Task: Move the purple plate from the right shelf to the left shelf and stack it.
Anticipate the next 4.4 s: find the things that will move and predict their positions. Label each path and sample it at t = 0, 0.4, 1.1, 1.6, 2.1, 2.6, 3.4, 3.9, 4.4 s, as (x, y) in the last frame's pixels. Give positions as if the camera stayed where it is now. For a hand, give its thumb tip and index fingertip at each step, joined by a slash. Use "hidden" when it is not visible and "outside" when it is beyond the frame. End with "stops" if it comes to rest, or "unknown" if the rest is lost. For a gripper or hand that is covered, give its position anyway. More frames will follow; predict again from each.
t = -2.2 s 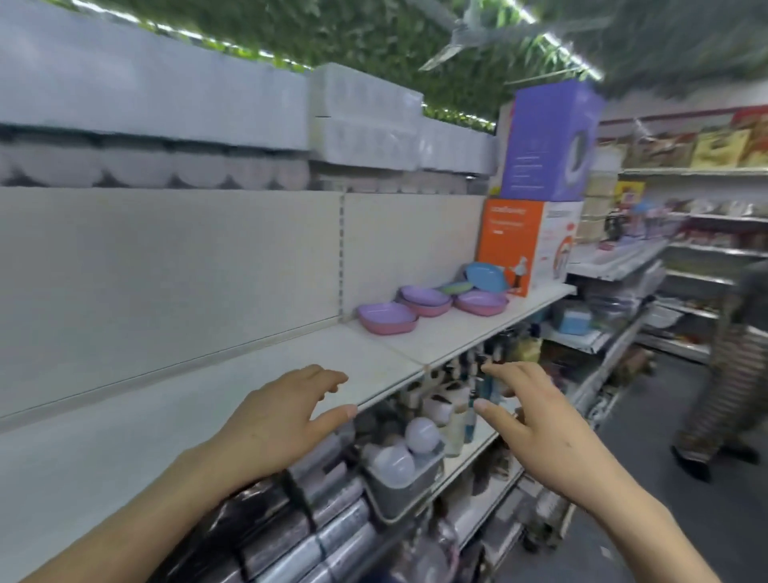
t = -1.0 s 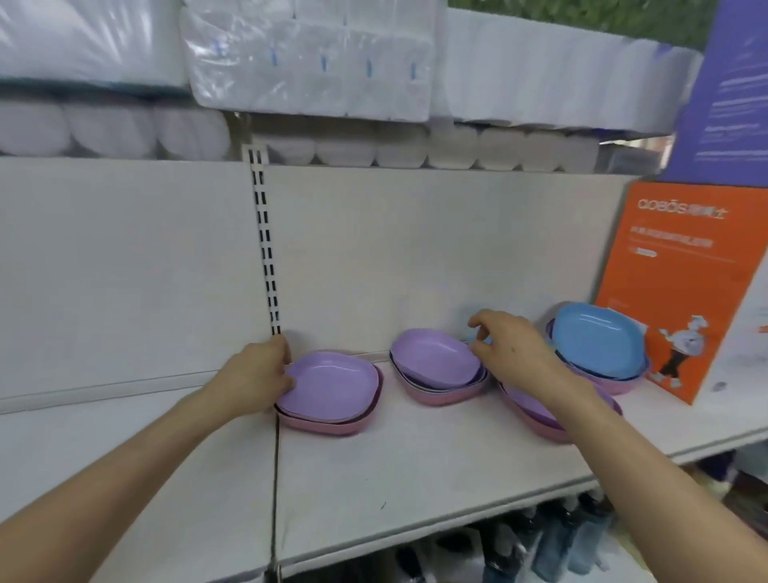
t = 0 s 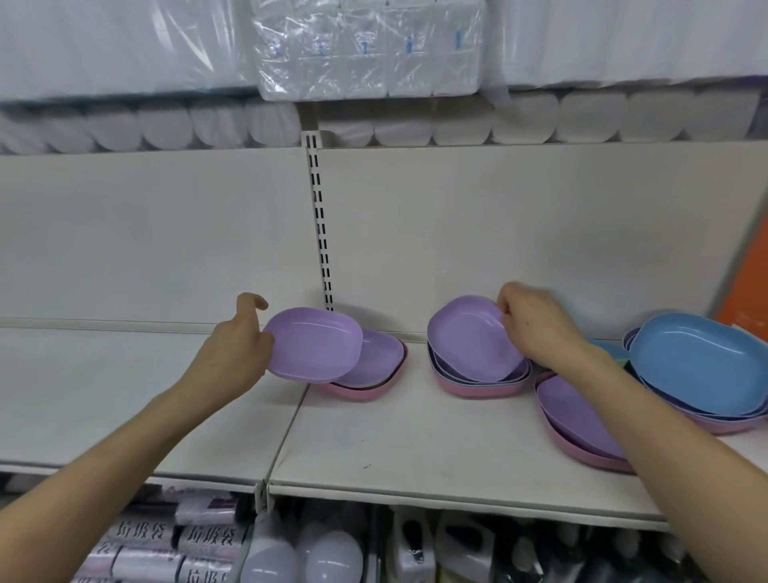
purple plate: (313, 344) (267, 337) outside outside outside outside outside outside outside
purple plate: (474, 339) (411, 303) outside outside outside outside outside outside hidden
left hand: (259, 334)/(264, 308) (210, 341)/(237, 334) outside outside outside outside outside outside outside
right hand: (518, 317)/(510, 315) (456, 293)/(438, 276) outside outside outside outside outside outside outside

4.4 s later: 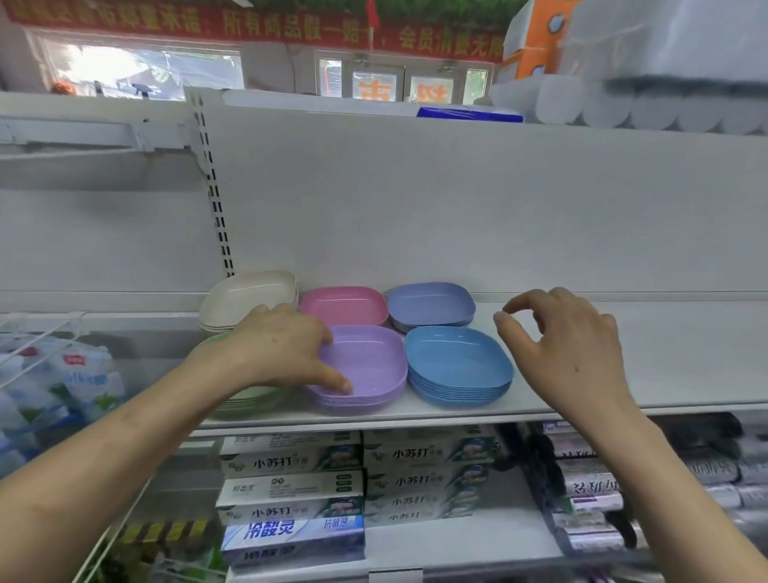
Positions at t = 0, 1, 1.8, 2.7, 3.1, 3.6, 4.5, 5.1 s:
purple plate: (360, 359) hidden hidden hidden hidden hidden (302, 360) (302, 360)
purple plate: outside outside outside outside outside outside outside (703, 386)
left hand: (354, 381)/(329, 345) outside outside outside outside outside outside outside/(699, 468)
right hand: (506, 313)/(509, 314) outside outside outside outside outside outside outside/(745, 339)

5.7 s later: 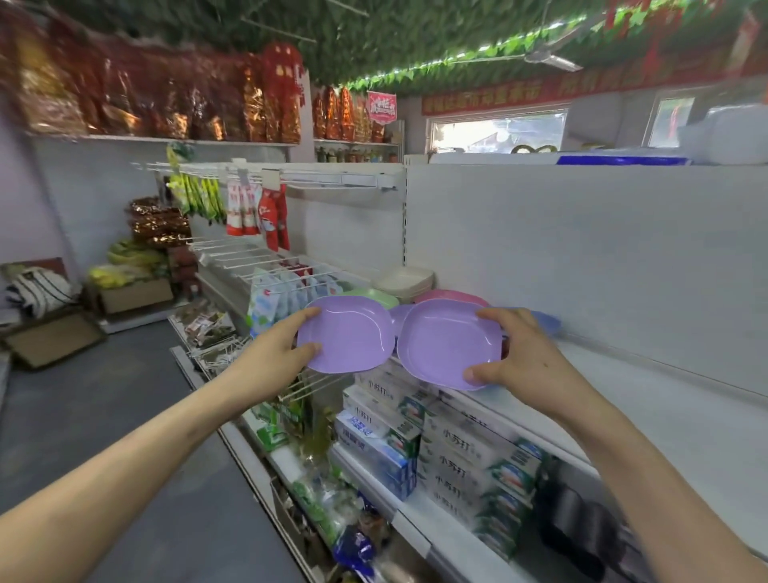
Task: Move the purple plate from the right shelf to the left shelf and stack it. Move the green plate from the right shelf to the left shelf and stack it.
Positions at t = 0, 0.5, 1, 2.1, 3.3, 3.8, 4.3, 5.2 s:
purple plate: (347, 334) (360, 269) (378, 264) (410, 319) hidden hidden hidden hidden
purple plate: (450, 343) (426, 316) (421, 323) hidden hidden hidden hidden hidden
left hand: (316, 333)/(318, 300) (331, 274)/(342, 258) (360, 264)/(375, 251) (406, 322)/(426, 301) unknown
right hand: (465, 370)/(475, 309) (430, 330)/(447, 289) (407, 337)/(435, 314) (501, 319)/(514, 309) unknown

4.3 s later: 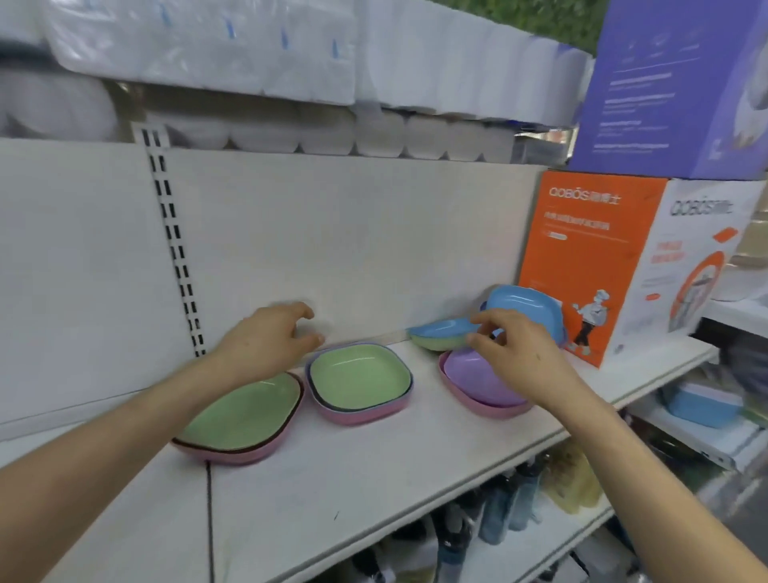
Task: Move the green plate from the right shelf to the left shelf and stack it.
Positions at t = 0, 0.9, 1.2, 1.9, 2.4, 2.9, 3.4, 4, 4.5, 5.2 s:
green plate: (240, 415) (235, 413) (231, 413) (207, 402) outside hidden hidden hidden hidden hidden
green plate: (359, 376) (369, 377) (380, 368) (363, 358) (61, 495) hidden hidden hidden hidden hidden
left hand: (323, 333)/(313, 313) (166, 430)/(170, 396) (142, 418)/(158, 389) (94, 432)/(143, 433) outside unknown
right hand: (471, 333)/(471, 320) (401, 342)/(395, 331) (420, 330)/(403, 314) (384, 352)/(374, 327) (86, 528)/(105, 406) unknown

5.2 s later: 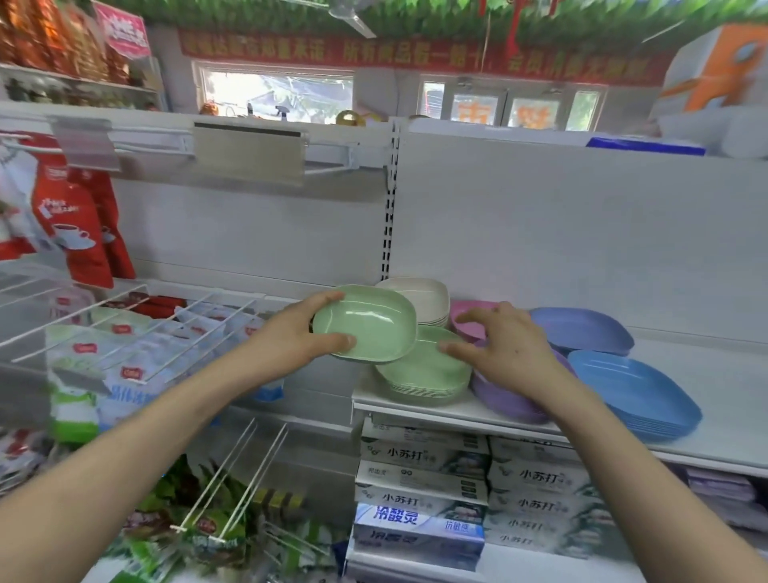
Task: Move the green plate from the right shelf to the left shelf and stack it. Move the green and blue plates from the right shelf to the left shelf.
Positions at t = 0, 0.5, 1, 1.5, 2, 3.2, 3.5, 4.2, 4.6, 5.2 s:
green plate: (365, 323) (421, 351) (425, 359) stops
left hand: (352, 335)/(345, 290) (413, 369)/(402, 325) (521, 337)/(498, 301) outside outside outside outside outside outside outside
right hand: (438, 342)/(453, 319) (553, 315)/(555, 309) (710, 348)/(706, 329) outside outside outside outside outside outside outside

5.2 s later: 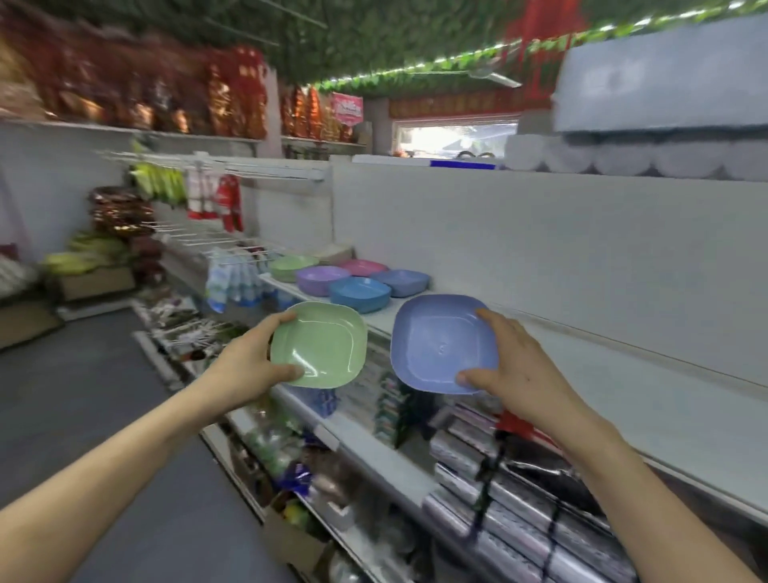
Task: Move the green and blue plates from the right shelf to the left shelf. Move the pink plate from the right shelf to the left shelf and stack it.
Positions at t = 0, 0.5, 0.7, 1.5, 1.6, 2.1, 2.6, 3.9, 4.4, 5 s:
green plate: (318, 345) (252, 298) (264, 266) (311, 230) (309, 231) (297, 252) (292, 264) hidden hidden hidden
periwinkle blue plate: (444, 344) (348, 295) (345, 266) (397, 274) (396, 276) (392, 274) (392, 274) hidden hidden hidden
left hand: (301, 371)/(298, 313) (241, 313)/(236, 273) (253, 277)/(250, 242) (302, 243)/(307, 220) (300, 243)/(306, 220) (287, 254)/(300, 240) (280, 269)/(296, 258) outside outside outside
right hand: (461, 376)/(477, 308) (355, 309)/(373, 262) (352, 280)/(371, 242) (391, 285)/(419, 275) (391, 288)/(416, 282) (386, 263)/(403, 256) (372, 260)/(383, 255) outside outside outside

